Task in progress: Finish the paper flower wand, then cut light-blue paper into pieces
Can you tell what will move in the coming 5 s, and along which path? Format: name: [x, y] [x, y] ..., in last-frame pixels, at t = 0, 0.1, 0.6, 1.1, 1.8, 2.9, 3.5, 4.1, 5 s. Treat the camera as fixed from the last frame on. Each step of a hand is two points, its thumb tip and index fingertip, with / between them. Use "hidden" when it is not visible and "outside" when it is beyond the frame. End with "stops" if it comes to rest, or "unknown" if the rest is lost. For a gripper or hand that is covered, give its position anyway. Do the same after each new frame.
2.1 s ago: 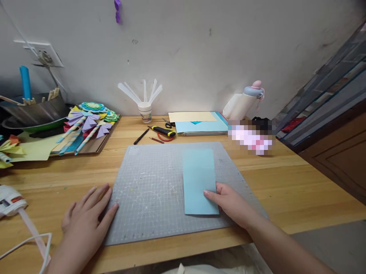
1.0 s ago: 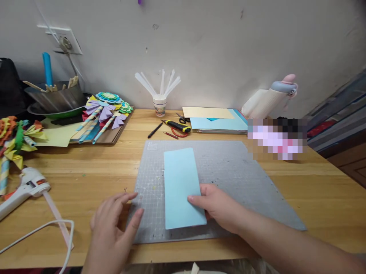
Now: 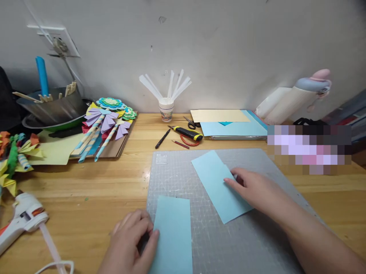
short light-blue paper piece: [173, 236] [173, 234] [175, 236] [174, 229] [173, 245] [170, 247] stops
red pencil: [181, 144] [181, 144] [180, 140] [192, 176] [186, 194] [190, 193] [189, 192] stops
left hand: [157, 230]/[150, 244] [157, 232]/[151, 243] [157, 232]/[152, 243] [158, 228]/[156, 240] outside outside outside stops
right hand: [226, 178]/[234, 182] [224, 165]/[227, 161] [180, 145]/[176, 144] [188, 184]/[189, 187] [180, 213]/[183, 208] [177, 209]/[180, 206] [177, 210]/[179, 206] [177, 210]/[179, 205] [177, 209]/[176, 203]

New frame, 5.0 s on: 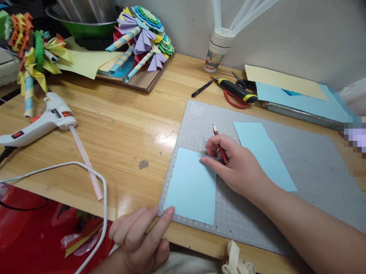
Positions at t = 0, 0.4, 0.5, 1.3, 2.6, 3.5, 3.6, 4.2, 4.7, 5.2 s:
red pencil: [220, 145] [220, 145] [221, 145] [218, 178] [208, 177] [217, 140] [214, 142] [216, 145] [209, 143] [208, 143]
left hand: [163, 241]/[171, 211] [164, 238]/[169, 211] [164, 238]/[169, 211] [163, 222]/[174, 211] [184, 204]/[188, 183] [187, 203]/[193, 183] [187, 204]/[193, 182] [187, 205]/[190, 184] [188, 206]/[192, 183] [191, 202]/[192, 183]
right hand: [206, 158]/[207, 152] [206, 159]/[207, 151] [206, 159]/[207, 151] [206, 194]/[198, 177] [198, 207]/[189, 180] [200, 169]/[209, 154] [198, 169]/[208, 154] [202, 154]/[207, 153] [199, 153]/[203, 152] [196, 152]/[202, 150]

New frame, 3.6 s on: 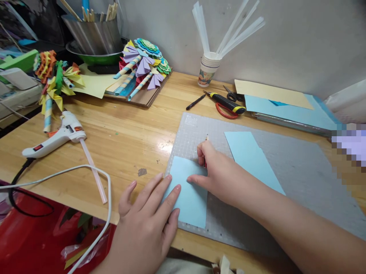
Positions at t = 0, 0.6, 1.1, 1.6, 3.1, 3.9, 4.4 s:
left hand: [181, 207]/[185, 188] [181, 208]/[183, 190] [181, 209]/[185, 188] [184, 206]/[186, 188] [183, 206]/[185, 189] [178, 206]/[183, 196] [168, 235]/[178, 215]
right hand: [192, 176]/[200, 162] [195, 162]/[199, 161] [193, 161]/[196, 160] stops

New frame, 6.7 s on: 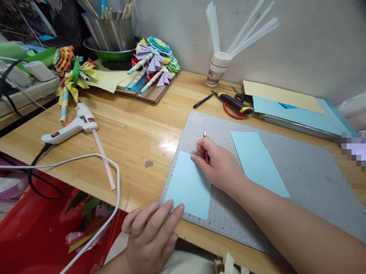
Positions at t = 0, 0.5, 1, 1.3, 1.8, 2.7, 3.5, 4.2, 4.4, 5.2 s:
short light-blue paper piece: [189, 185] [189, 185] [189, 186] [189, 185] [189, 186] [189, 186] [194, 179] [190, 187] stops
red pencil: [206, 148] [206, 148] [207, 148] [206, 148] [206, 148] [207, 149] [219, 148] [211, 150] stops
left hand: [172, 233]/[182, 209] [170, 234]/[179, 208] [164, 232]/[175, 210] [165, 230]/[176, 210] [165, 230]/[175, 208] [163, 229]/[172, 210] [160, 232]/[170, 216] [165, 229]/[174, 210] [165, 227]/[174, 209] [168, 228]/[179, 206]
right hand: [196, 157]/[200, 155] [197, 157]/[201, 155] [197, 157]/[201, 156] [197, 157]/[201, 156] [196, 157]/[201, 156] [196, 157]/[201, 156] [204, 158]/[211, 156] [198, 160]/[202, 157] stops

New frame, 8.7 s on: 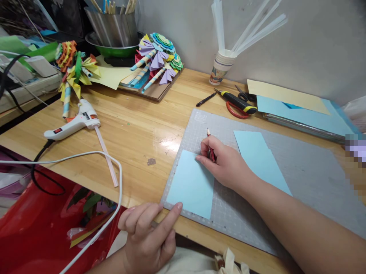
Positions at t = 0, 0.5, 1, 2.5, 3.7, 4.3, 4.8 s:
red pencil: [211, 148] [211, 148] [211, 147] [211, 148] [238, 228] [230, 233] [230, 235]
left hand: [168, 224]/[179, 208] [168, 226]/[179, 208] [168, 225]/[180, 207] [179, 229]/[184, 208] [184, 225]/[200, 212] [182, 222]/[198, 212] [181, 221]/[197, 211]
right hand: [201, 158]/[205, 156] [201, 158]/[205, 156] [201, 158]/[205, 156] [201, 157]/[205, 156] [221, 221]/[217, 226] [215, 224]/[211, 230] [215, 225]/[212, 233]

